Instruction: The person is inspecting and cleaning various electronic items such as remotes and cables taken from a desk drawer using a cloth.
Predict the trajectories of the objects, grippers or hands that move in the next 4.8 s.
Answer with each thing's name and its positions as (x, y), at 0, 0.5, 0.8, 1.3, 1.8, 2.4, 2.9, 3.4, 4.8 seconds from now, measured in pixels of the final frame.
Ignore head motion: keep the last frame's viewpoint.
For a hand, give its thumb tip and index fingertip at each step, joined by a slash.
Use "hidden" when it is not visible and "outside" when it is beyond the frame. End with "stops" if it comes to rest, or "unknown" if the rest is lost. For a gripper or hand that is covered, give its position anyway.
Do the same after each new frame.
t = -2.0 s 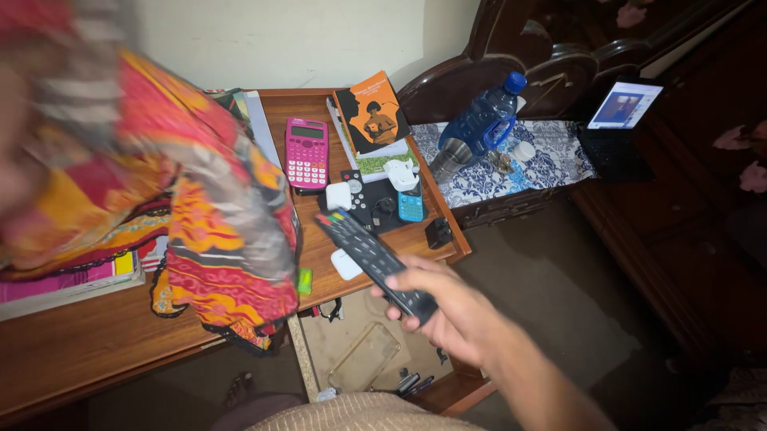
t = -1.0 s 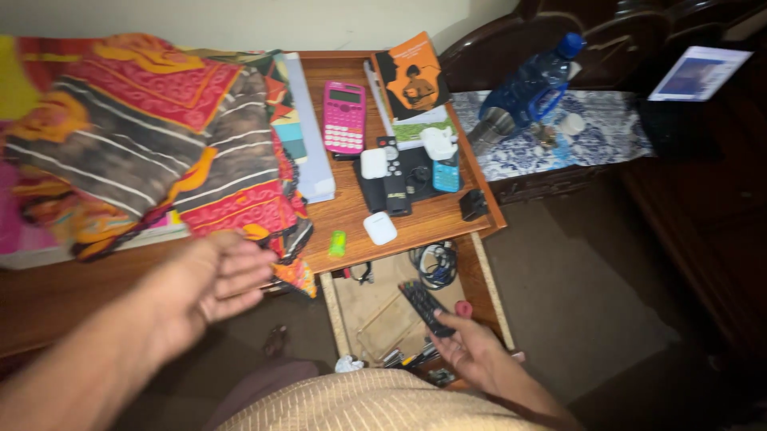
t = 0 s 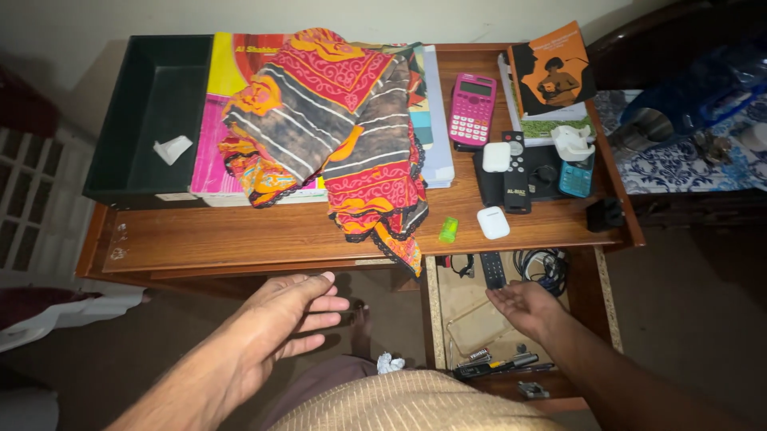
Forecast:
slim black remote with white buttons: (515, 172) (515, 172) (515, 172) (581, 198) (536, 230) (423, 154) (416, 152) (431, 174) (462, 184)
left hand: (330, 271)/(334, 289) (374, 263)/(381, 278) (379, 259)/(386, 276) (373, 242)/(364, 243) (372, 205)/(363, 207) (387, 163)/(395, 151) (387, 176)/(401, 166) (341, 119)/(384, 113) (421, 183)/(386, 182)
right hand: (507, 288)/(503, 284) (536, 236)/(539, 246) (525, 211)/(540, 224) (578, 239)/(577, 240) (522, 264)/(502, 247) (436, 199)/(437, 154) (423, 204)/(424, 146) (439, 229)/(435, 167) (463, 227)/(457, 177)

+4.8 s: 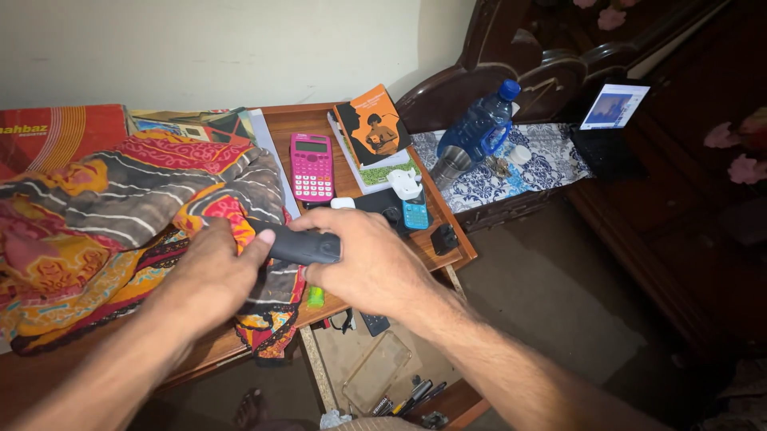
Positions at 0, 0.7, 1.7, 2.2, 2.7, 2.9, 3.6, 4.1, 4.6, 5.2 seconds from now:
colorful patterned cloth: (150, 221) (167, 224) (168, 222) (171, 217) (146, 229) (147, 223) (154, 228) (161, 232) (170, 235) (199, 243)
slim black remote with white buttons: (285, 243) (303, 248) (286, 255) (289, 239) (275, 220) (294, 208) (308, 204) (315, 177) (320, 178) (417, 195)
black remote battery cover: hidden hidden hidden hidden hidden hidden (337, 270) (295, 247) hidden hidden
left hand: (267, 237)/(232, 243) (267, 287)/(265, 257) (215, 279)/(243, 262) (209, 263)/(237, 235) (253, 244)/(270, 219) (243, 230)/(265, 200) (268, 240)/(274, 238) (241, 235)/(263, 229) (299, 246)/(293, 244) (300, 257)/(312, 249)
right hand: (310, 274)/(295, 227) (298, 267)/(303, 242) (298, 264)/(303, 248) (313, 246)/(314, 233) (291, 254)/(296, 222) (309, 247)/(305, 227) (315, 214)/(301, 223) (295, 202)/(297, 193) (300, 224)/(300, 215) (396, 212)/(390, 202)

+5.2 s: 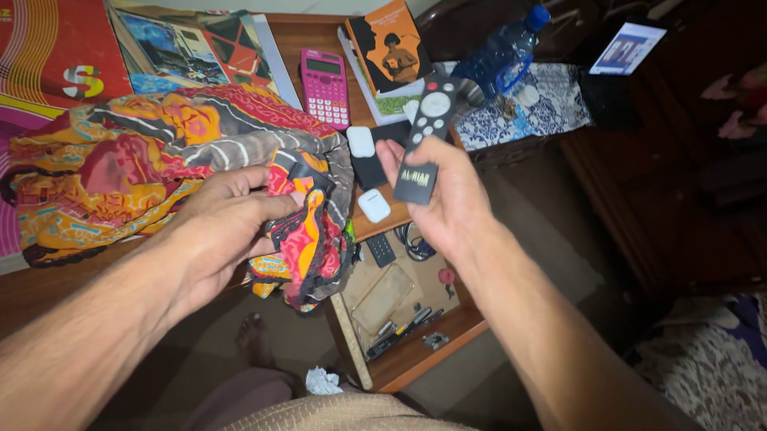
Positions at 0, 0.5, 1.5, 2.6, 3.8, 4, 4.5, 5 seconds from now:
colorful patterned cloth: (192, 170) (189, 169) (162, 156) (179, 147) (163, 154) (157, 152) (160, 159) (168, 156)
slim black remote with white buttons: (428, 138) (347, 179) (309, 156) (346, 150) (334, 148) (340, 147) (333, 142) (332, 151)
black remote battery cover: hidden hidden (291, 171) (313, 180) (299, 176) (302, 175) (294, 168) (298, 186)
left hand: (302, 195)/(314, 188) (305, 186)/(318, 184) (246, 129)/(276, 157) (285, 169)/(280, 166) (253, 146)/(254, 165) (243, 143)/(245, 153) (256, 162)/(258, 189) (271, 159)/(282, 184)
right hand: (406, 154)/(398, 144) (333, 192)/(326, 185) (286, 198)/(302, 167) (318, 199)/(329, 158) (306, 196)/(315, 154) (310, 193)/(326, 158) (304, 187)/(317, 158) (304, 205)/(312, 162)

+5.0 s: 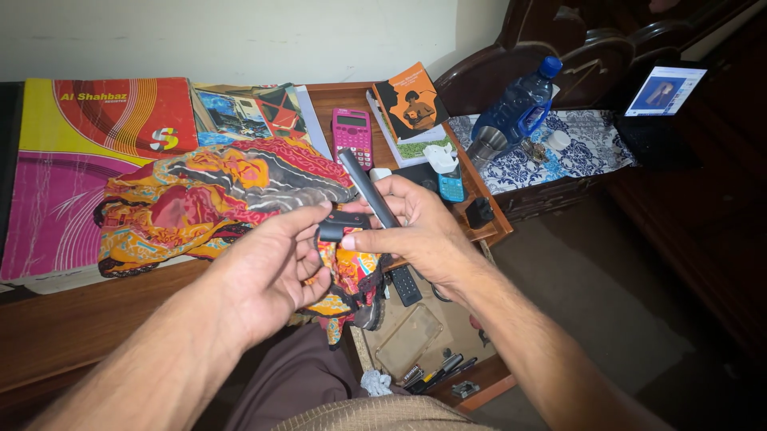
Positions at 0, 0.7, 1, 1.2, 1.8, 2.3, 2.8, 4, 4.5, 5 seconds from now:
slim black remote with white buttons: (372, 194) (374, 195) (378, 197) (382, 196) (382, 202) (390, 202) (400, 202) stops
black remote battery cover: (343, 226) (345, 228) (348, 229) (353, 225) (349, 228) (357, 220) (348, 226) stops
left hand: (320, 204)/(329, 225) (325, 214)/(331, 226) (327, 218)/(323, 232) (334, 218)/(321, 233) (332, 212)/(331, 226) (322, 193)/(331, 221) (330, 214)/(324, 226) stops
right hand: (348, 242)/(354, 205) (354, 244)/(356, 205) (356, 242)/(360, 206) (361, 244)/(362, 205) (363, 245)/(361, 212) (369, 240)/(368, 210) (366, 244)/(365, 214) (365, 250)/(366, 217) (366, 248)/(367, 216) (362, 253)/(364, 219)

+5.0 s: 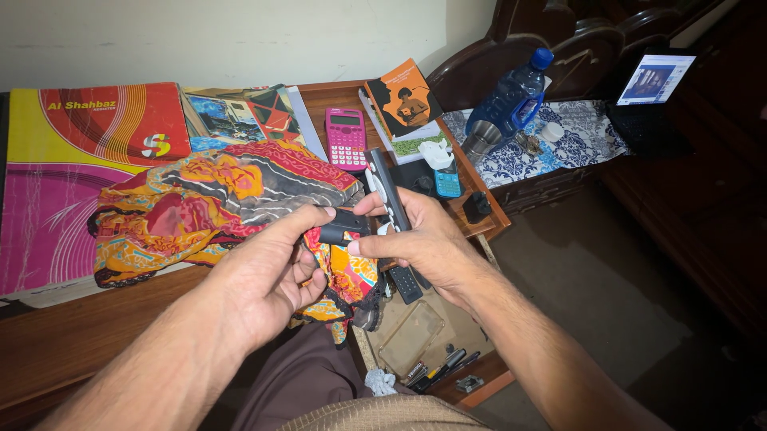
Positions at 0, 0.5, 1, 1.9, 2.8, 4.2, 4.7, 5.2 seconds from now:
black remote battery cover: (343, 226) (342, 228) (340, 230) (345, 223) (345, 222) (358, 211) stops
left hand: (327, 214)/(311, 226) (326, 215)/(313, 224) (323, 212)/(321, 229) (340, 228)/(319, 233) (335, 218)/(320, 230) (341, 224)/(338, 236) (321, 190)/(344, 238) (317, 205)/(325, 228)
right hand: (356, 250)/(356, 216) (355, 251)/(357, 217) (354, 247)/(357, 215) (355, 254)/(350, 209) (356, 248)/(352, 205) (367, 239)/(366, 197) (362, 245)/(360, 207) (367, 245)/(367, 205)

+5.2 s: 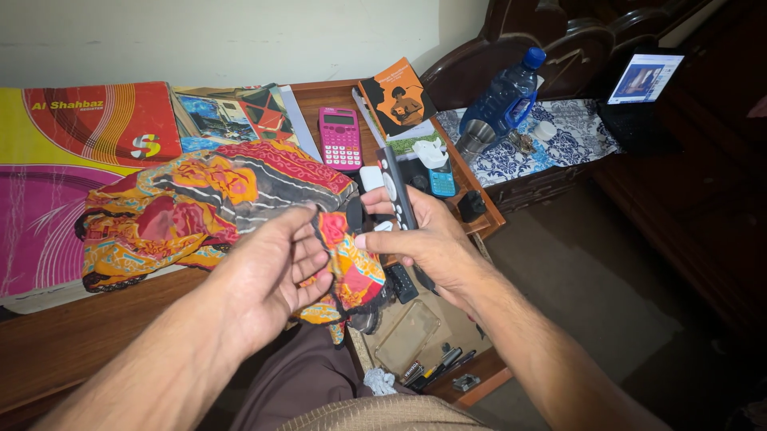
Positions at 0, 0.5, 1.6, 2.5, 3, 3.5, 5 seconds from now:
slim black remote with white buttons: (399, 198) (403, 196) (407, 193) (412, 195) stops
left hand: (314, 205)/(321, 227) (337, 193)/(333, 226) (328, 198)/(330, 221) stops

